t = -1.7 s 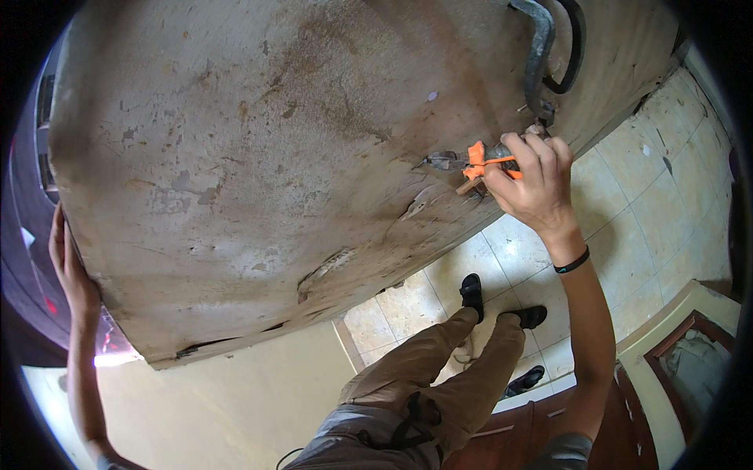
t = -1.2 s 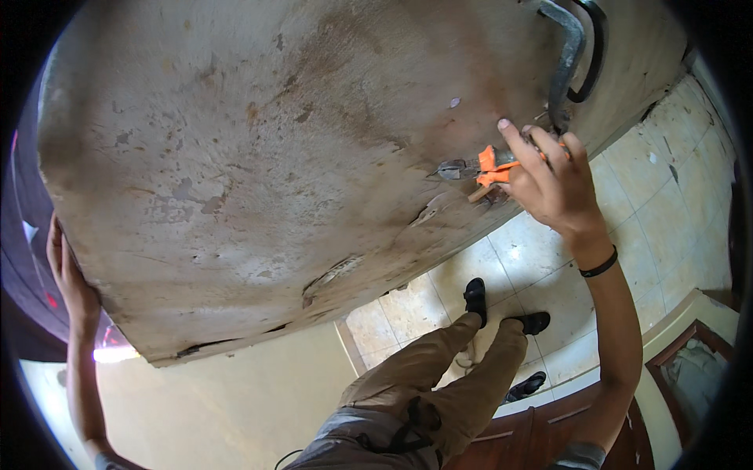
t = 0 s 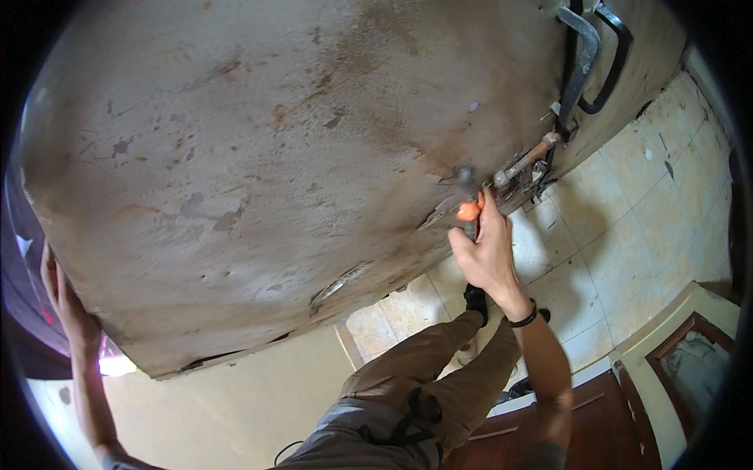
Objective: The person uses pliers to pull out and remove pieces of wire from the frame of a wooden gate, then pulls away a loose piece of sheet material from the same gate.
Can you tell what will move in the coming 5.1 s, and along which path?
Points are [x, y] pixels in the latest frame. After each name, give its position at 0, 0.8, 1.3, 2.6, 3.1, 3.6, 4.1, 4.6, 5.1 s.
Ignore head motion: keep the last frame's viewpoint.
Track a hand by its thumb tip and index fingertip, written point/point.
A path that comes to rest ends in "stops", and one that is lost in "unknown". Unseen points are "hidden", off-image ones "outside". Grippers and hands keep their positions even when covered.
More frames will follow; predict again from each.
orange-handled pliers: [471, 206] [494, 399] [501, 454] [507, 196] [505, 186] [501, 184] [503, 181] [511, 188] [536, 181]
gate leaf with dark frame: [324, 188] [313, 255] [313, 255] [346, 182] [342, 175] [345, 177] [349, 178] [342, 191] [336, 210]
bent wire piece: hidden [489, 323] [536, 417] hidden hidden hidden hidden hidden hidden
left hand: [62, 254]/[63, 222] [441, 356]/[446, 362] [524, 396]/[516, 403] [30, 190]/[67, 172] [27, 205]/[65, 178] [35, 207]/[80, 165] [35, 202]/[79, 167] [38, 204]/[77, 160] [55, 189]/[80, 156]
right hand: [460, 222]/[473, 209] [459, 427]/[464, 409] outside/[470, 459] [485, 204]/[483, 209] [481, 196]/[479, 208] [474, 192]/[474, 206] [478, 185]/[474, 196] [487, 197]/[485, 201] [541, 204]/[552, 193]

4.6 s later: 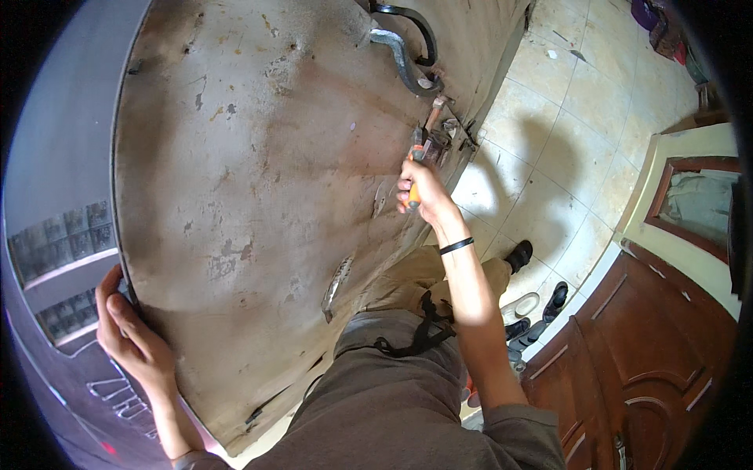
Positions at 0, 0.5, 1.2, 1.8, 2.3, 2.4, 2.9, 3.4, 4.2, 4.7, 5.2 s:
orange-handled pliers: [418, 153] [438, 136] [522, 251] [588, 347] [568, 375] [562, 373] [550, 303] [593, 220] [638, 206] [657, 199] [558, 210]
gate leaf with dark frame: [300, 217] [302, 231] [299, 252] [299, 274] stops
bent wire piece: hidden hidden [507, 196] [585, 269] [563, 285] [502, 326] hidden hidden hidden hidden hidden
left hand: [108, 294]/[121, 265] [119, 281]/[126, 259] [122, 262]/[128, 249] [176, 364]/[189, 315] [541, 290]/[542, 309] [495, 282]/[503, 309] [337, 302]/[351, 329] [608, 444]/[582, 439] unknown
right hand: [403, 169]/[405, 172] [450, 151]/[455, 138] [523, 272]/[518, 270] [578, 385]/[570, 364] [558, 417]/[542, 388] [557, 417]/[531, 380] [548, 352]/[518, 320] [602, 244]/[574, 227] [698, 192]/[676, 182] [660, 204]/[630, 211] [552, 230]/[534, 218]

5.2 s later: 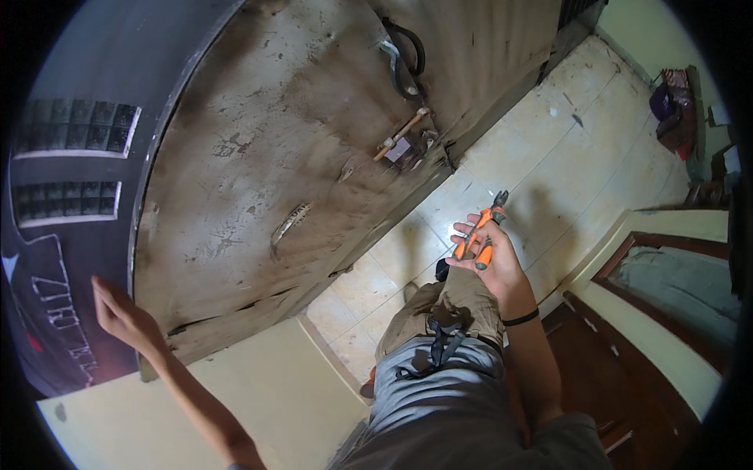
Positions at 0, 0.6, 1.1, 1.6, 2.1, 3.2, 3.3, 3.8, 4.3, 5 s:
orange-handled pliers: [492, 216] [461, 219] [436, 177] [435, 176] [405, 141] [387, 125] [388, 126] [401, 127] [390, 127] [388, 119]
gate leaf with dark frame: [277, 194] [273, 167] hidden hidden hidden [240, 183] [241, 185] [239, 184] [238, 180] [254, 181]
worn beige cover sheet: [271, 182] [255, 165] hidden hidden hidden [223, 181] [224, 183] [218, 180] [221, 178] [239, 174]
left hand: [97, 277]/[122, 295] [86, 187]/[91, 174] unknown
right hand: [481, 229]/[471, 219] [452, 224]/[448, 220] [427, 183]/[429, 182] [425, 181]/[427, 180] [401, 158]/[422, 137] [371, 137]/[392, 135] [373, 138]/[394, 135] [393, 143]/[415, 132] [376, 140]/[398, 137] [377, 127]/[383, 136]

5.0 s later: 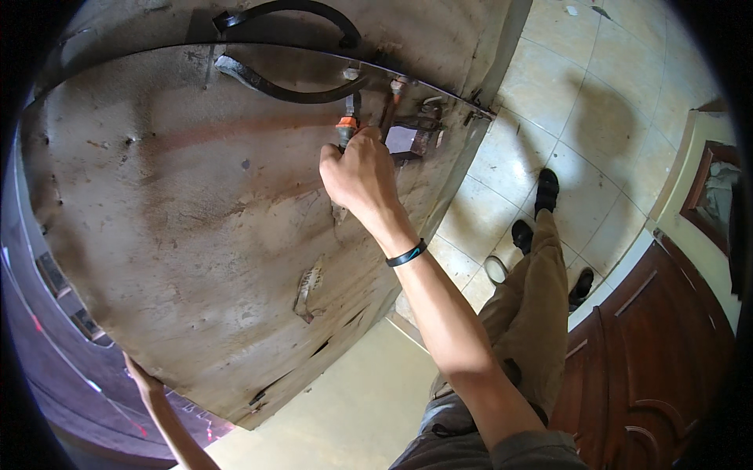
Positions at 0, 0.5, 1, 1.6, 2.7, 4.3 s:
orange-handled pliers: [348, 125] [380, 106] [382, 116] [465, 88] [587, 461] outside
gate leaf with dark frame: [271, 235] [269, 236] [271, 236] [299, 246] [285, 345] [285, 345]
worn beige cover sheet: [253, 235] [252, 231] [251, 237] [268, 259] [251, 468] [266, 314]
bunch of wire pieces: hidden hidden hidden hidden outside [404, 457]
left hand: [123, 349]/[131, 332] [119, 345]/[127, 329] [113, 333]/[119, 318] [108, 332]/[128, 338] outside [401, 463]/[414, 461]
right hand: [336, 146]/[356, 148] [395, 123]/[405, 100] [381, 139]/[381, 140] [496, 103]/[492, 81] outside/[583, 463] outside

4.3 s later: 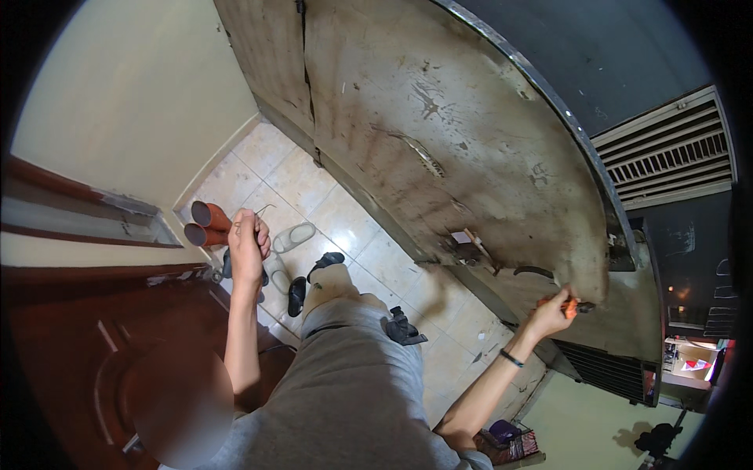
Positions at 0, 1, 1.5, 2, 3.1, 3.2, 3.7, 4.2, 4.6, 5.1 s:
orange-handled pliers: [569, 308] [493, 325] [476, 315] [468, 313] [497, 306] [499, 302] [509, 295] [510, 300] [519, 289] [536, 274]
gate leaf with dark frame: [429, 147] [478, 157] [459, 155] [457, 148] [445, 144] [444, 146] [449, 142] [432, 157] [422, 141] [419, 131]
worn beige cover sheet: [459, 147] [418, 182] [395, 162] [388, 154] [374, 156] [373, 162] [380, 152] [426, 127] stops
bunch of wire pieces: [259, 214] [504, 265] [550, 246] [512, 253] [473, 236] [469, 240] [453, 229] [594, 232] [571, 234] hidden
left hand: [245, 209]/[252, 226] [526, 258]/[526, 255] [560, 249]/[546, 238] [520, 258]/[505, 249] [479, 234]/[460, 239] [476, 238]/[457, 244] [459, 224]/[449, 231] [596, 225]/[580, 230] [579, 225]/[562, 230] [617, 210]/[602, 206]
right hand: [563, 284]/[558, 290] [490, 309]/[503, 302] [476, 304]/[482, 302] [474, 300]/[482, 298] [497, 291]/[497, 288] [501, 289]/[501, 288] [508, 283]/[510, 283] [507, 284]/[509, 285] [515, 272]/[512, 277] [535, 257]/[530, 263]

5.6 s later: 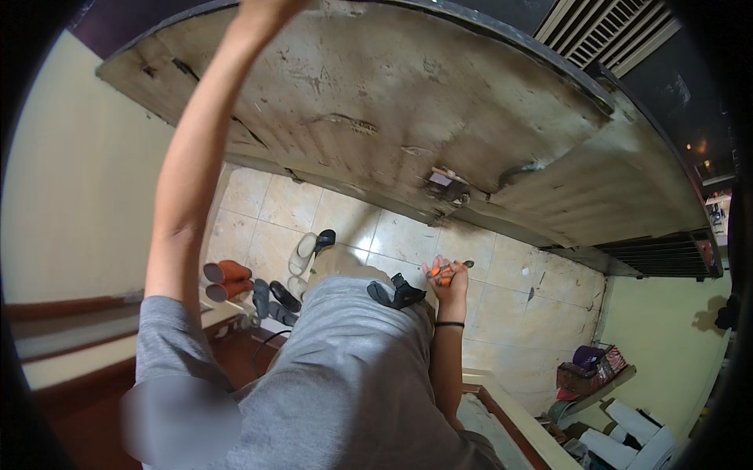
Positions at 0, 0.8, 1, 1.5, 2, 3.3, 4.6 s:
orange-handled pliers: [446, 271] [296, 50] [285, 55] [282, 28] [241, 139] [228, 82] [229, 79]
gate leaf with dark frame: [359, 100] [317, 97] [324, 104] [313, 99] [313, 90] stops
worn beige cover sheet: [371, 94] [371, 94] [372, 103] [344, 89] stops
left hand: outside outside outside outside outside outside/[181, 6] outside/[182, 5]
right hand: [455, 261]/[448, 257] [300, 54]/[296, 32] [291, 54]/[279, 27] [280, 20]/[282, 0] [246, 124]/[244, 130] [218, 88]/[225, 83] [218, 81]/[226, 79]

